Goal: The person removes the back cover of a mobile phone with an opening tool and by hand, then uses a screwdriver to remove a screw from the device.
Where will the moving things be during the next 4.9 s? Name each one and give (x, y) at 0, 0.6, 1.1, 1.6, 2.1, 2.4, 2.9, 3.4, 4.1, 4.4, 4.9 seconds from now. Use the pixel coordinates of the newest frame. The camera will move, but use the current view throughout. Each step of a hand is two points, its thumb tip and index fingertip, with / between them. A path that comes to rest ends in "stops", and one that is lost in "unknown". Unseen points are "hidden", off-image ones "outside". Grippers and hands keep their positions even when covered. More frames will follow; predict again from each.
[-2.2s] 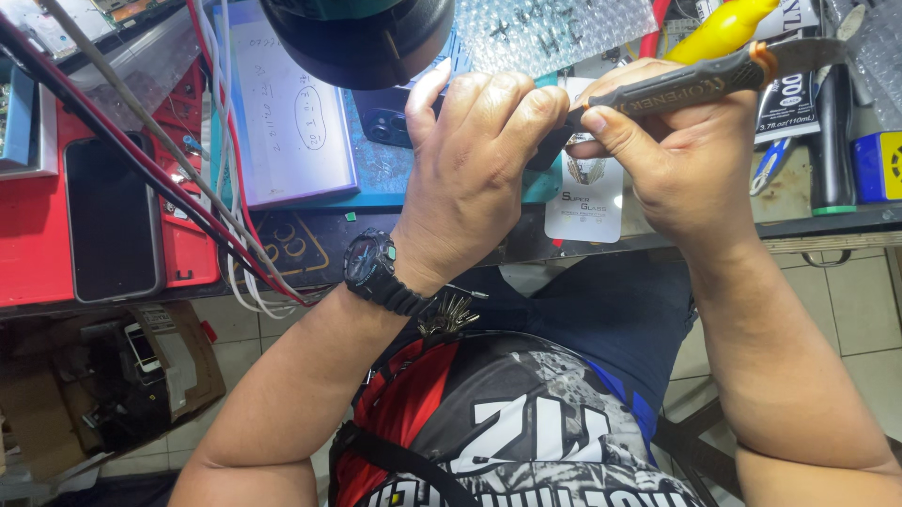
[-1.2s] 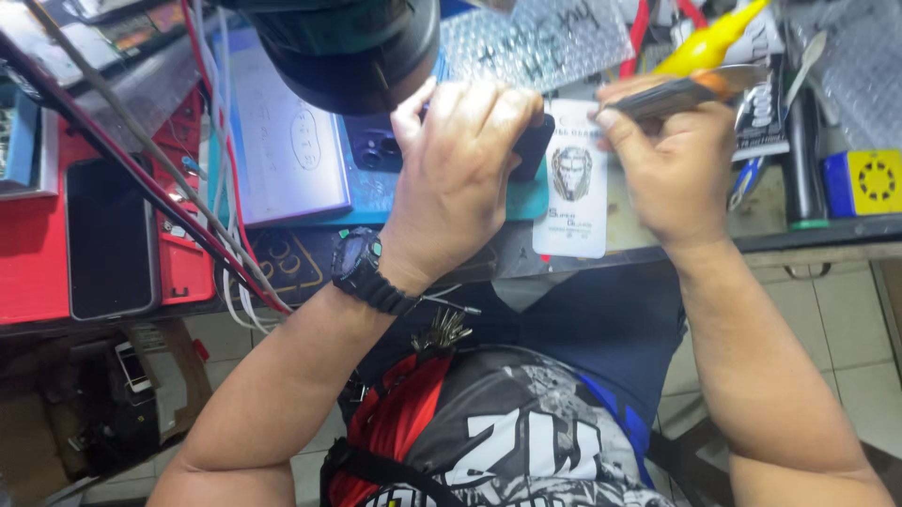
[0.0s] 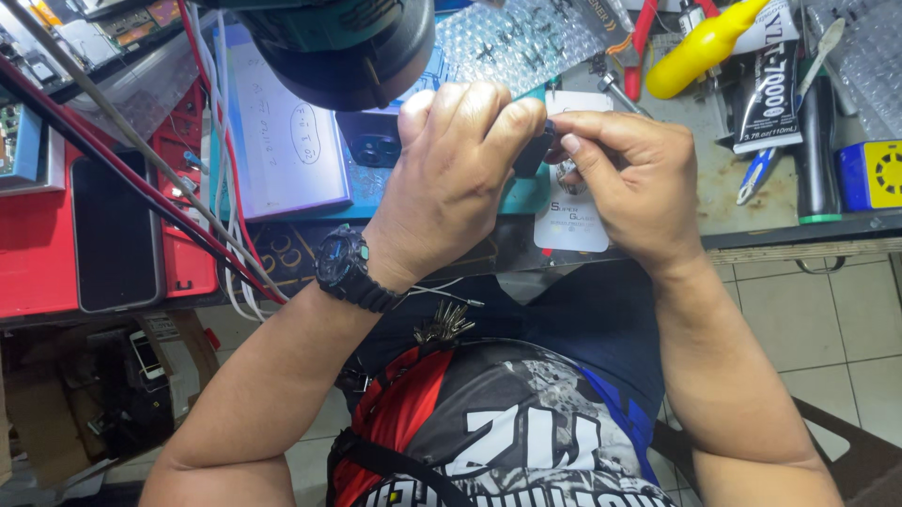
blue-gray smartphone: (445, 141) (446, 147) (447, 140) (449, 136) (507, 194) (548, 163) (593, 194) (572, 208) (586, 203) stops
left hand: (517, 151)/(533, 113) (518, 154)/(534, 133) (514, 171)/(542, 142) (520, 155)/(539, 140) (574, 291)/(598, 279) (576, 314)/(576, 320) (558, 308)/(571, 233) (534, 290)/(545, 251) (555, 317)/(554, 247) (545, 315)/(550, 228) (530, 284)/(539, 246)
right hand: (569, 134)/(554, 115) (556, 150)/(543, 131) (554, 160)/(548, 137) (555, 159)/(550, 136) (622, 163)/(522, 167) (590, 200)/(534, 155) (632, 208)/(540, 192) (609, 226)/(525, 206) (618, 223)/(531, 202) (601, 236)/(535, 198) (542, 286)/(528, 199)

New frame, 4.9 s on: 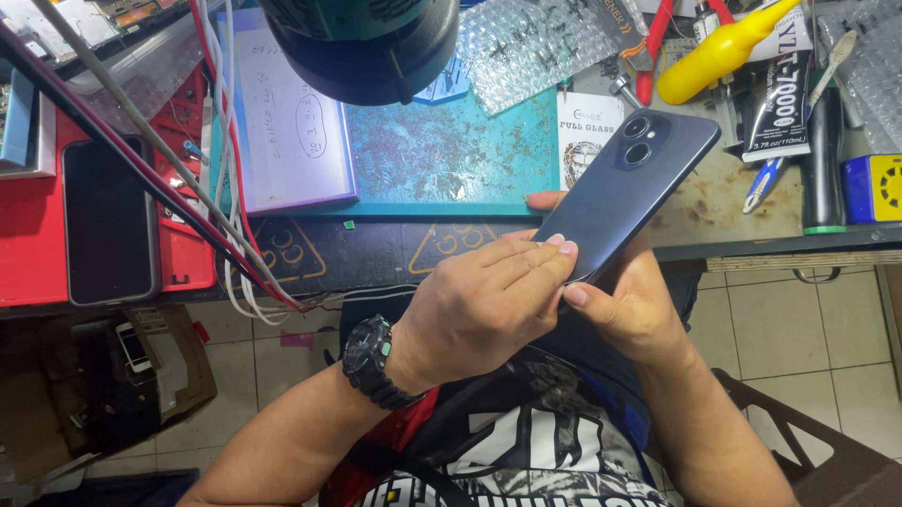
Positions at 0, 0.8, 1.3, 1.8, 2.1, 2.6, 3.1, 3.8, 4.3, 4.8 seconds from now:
blue-gray smartphone: (620, 208) (641, 209) (652, 202) (650, 202) (645, 202) (640, 209) (639, 207) (645, 207) (617, 212) (646, 215)
left hand: (557, 290)/(571, 250) (571, 318)/(583, 251) (556, 263)/(577, 242) (552, 258)/(576, 244) (562, 283)/(586, 242) (589, 307)/(599, 232) (572, 268)/(587, 238) (575, 297)/(605, 228) (576, 274)/(592, 243) (578, 289)/(596, 250)
right hand: (571, 293)/(556, 198) (599, 293)/(579, 197) (598, 273)/(583, 189) (599, 274)/(592, 185) (621, 273)/(591, 184) (632, 288)/(588, 194) (617, 278)/(584, 195) (659, 292)/(609, 211) (654, 280)/(589, 208) (681, 295)/(609, 221)

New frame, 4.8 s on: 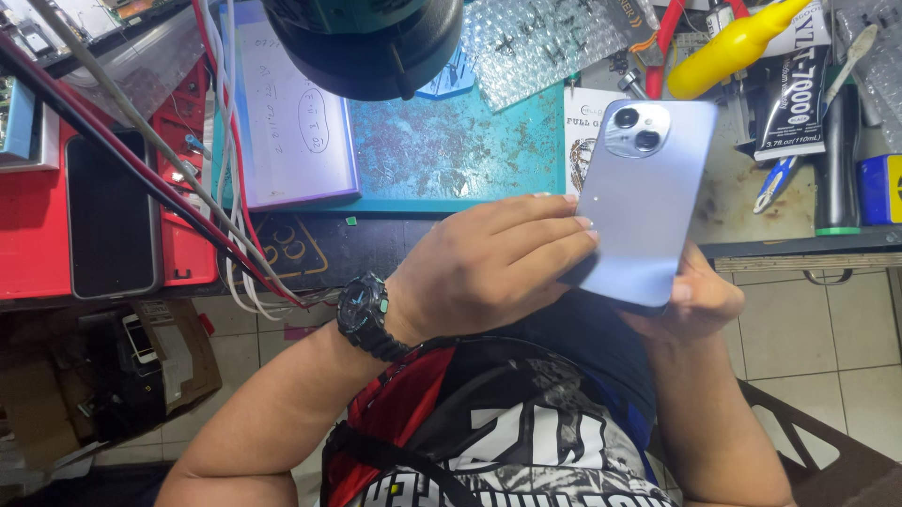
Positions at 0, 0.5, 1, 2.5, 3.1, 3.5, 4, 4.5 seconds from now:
blue-gray smartphone: (640, 204) (640, 230) (643, 235) (596, 251) (603, 233) (592, 239) (587, 221) (591, 221)
left hand: (569, 277)/(586, 238) (546, 310)/(531, 307) (526, 308)/(551, 311) (583, 354)/(568, 324) (564, 328)/(600, 266) (581, 329)/(607, 240) (563, 290)/(581, 246) (574, 312)/(587, 208)
right hand: (675, 286)/(605, 212) (674, 333)/(579, 227) (664, 344)/(579, 228) (643, 314)/(568, 231) (617, 326)/(578, 231) (615, 327)/(570, 246) (572, 326)/(566, 219) (572, 332)/(573, 209)

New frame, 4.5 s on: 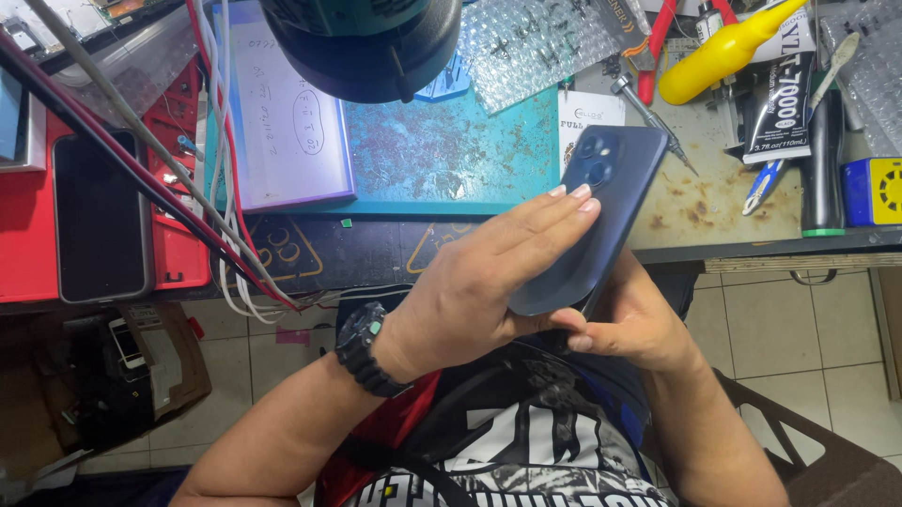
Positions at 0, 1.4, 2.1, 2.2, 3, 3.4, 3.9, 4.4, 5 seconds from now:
blue-gray smartphone: (592, 225) (592, 229) (602, 231) (598, 232) (595, 232) (594, 231) (608, 234) stops
left hand: (576, 317)/(590, 214) (584, 284)/(609, 209) (558, 280)/(599, 231) (559, 281)/(596, 234) (566, 270)/(591, 236) (563, 277)/(592, 235) (547, 270)/(593, 202) (559, 262)/(588, 215) (546, 254)/(576, 221)
right hand: (573, 337)/(572, 212) (603, 313)/(583, 209) (660, 281)/(605, 252) (658, 280)/(608, 264) (642, 271)/(584, 236) (642, 272)/(589, 244) (650, 286)/(586, 248) (641, 285)/(574, 229) (633, 313)/(561, 242)

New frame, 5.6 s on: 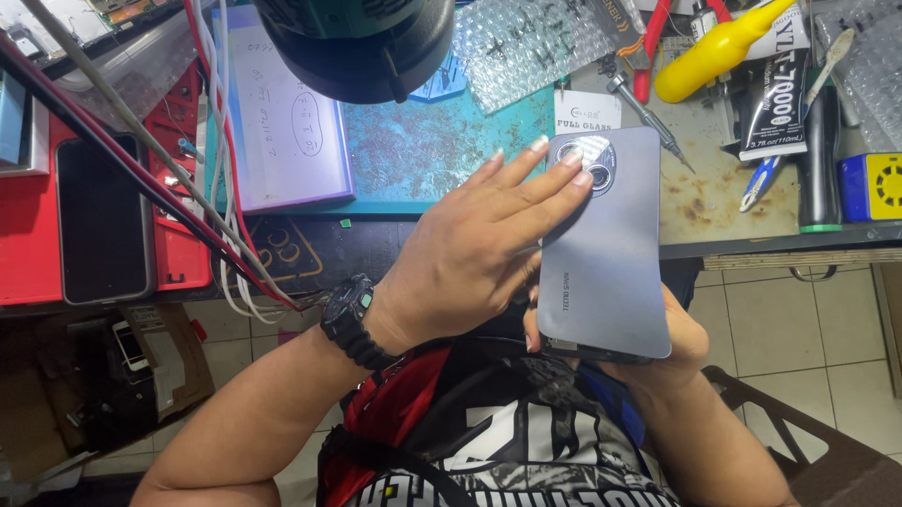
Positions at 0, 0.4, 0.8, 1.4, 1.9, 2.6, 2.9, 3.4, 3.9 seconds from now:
blue-gray smartphone: (603, 242) (602, 251) (591, 252) (599, 247) (571, 252) (573, 255) (575, 255) (589, 237) (591, 217)
left hand: (539, 251)/(583, 179) (545, 243)/(566, 199) (540, 236)/(558, 208) (566, 274)/(590, 192) (563, 250)/(617, 199) (547, 259)/(606, 199) (547, 265)/(603, 202) (533, 309)/(633, 260) (572, 310)/(579, 245)
right hand: (640, 299)/(554, 266) (653, 299)/(557, 263) (631, 308)/(542, 249) (639, 286)/(552, 270) (597, 315)/(545, 286) (607, 328)/(543, 281) (608, 328)/(542, 282) (599, 306)/(568, 233) (575, 288)/(593, 162)

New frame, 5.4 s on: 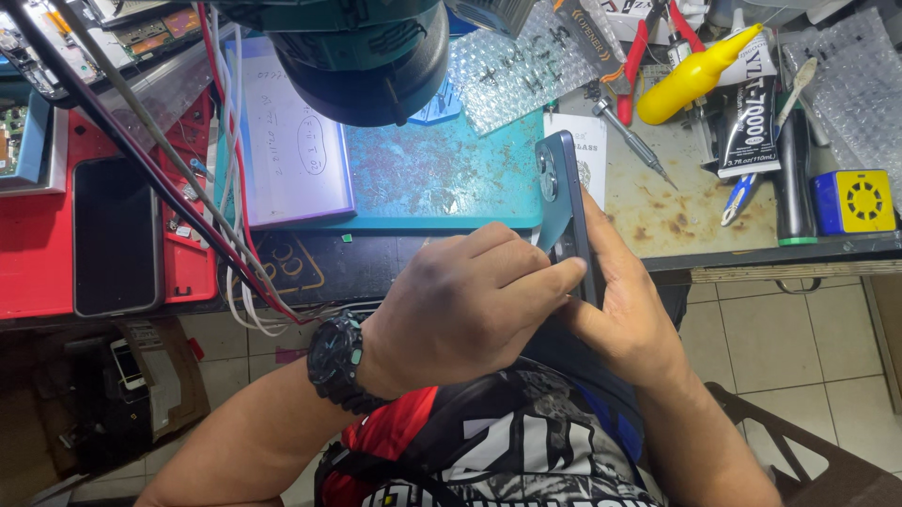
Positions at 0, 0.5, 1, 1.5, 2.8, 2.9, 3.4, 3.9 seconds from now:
blue-gray smartphone: (569, 231) (572, 231) (551, 236) (545, 236) (560, 232) (563, 235) (572, 217) (575, 210)
left hand: (552, 299)/(577, 266) (542, 323)/(541, 309) (571, 287)/(544, 265) (537, 249)/(517, 149) (555, 231)/(538, 126) (577, 253)/(537, 128) (569, 185)/(560, 87) (569, 184)/(566, 94)
right hand: (557, 304)/(569, 181) (565, 307)/(560, 198) (534, 302)/(572, 174) (523, 301)/(553, 177) (551, 321)/(563, 187) (558, 324)/(566, 189) (549, 303)/(585, 175) (527, 293)/(592, 164)

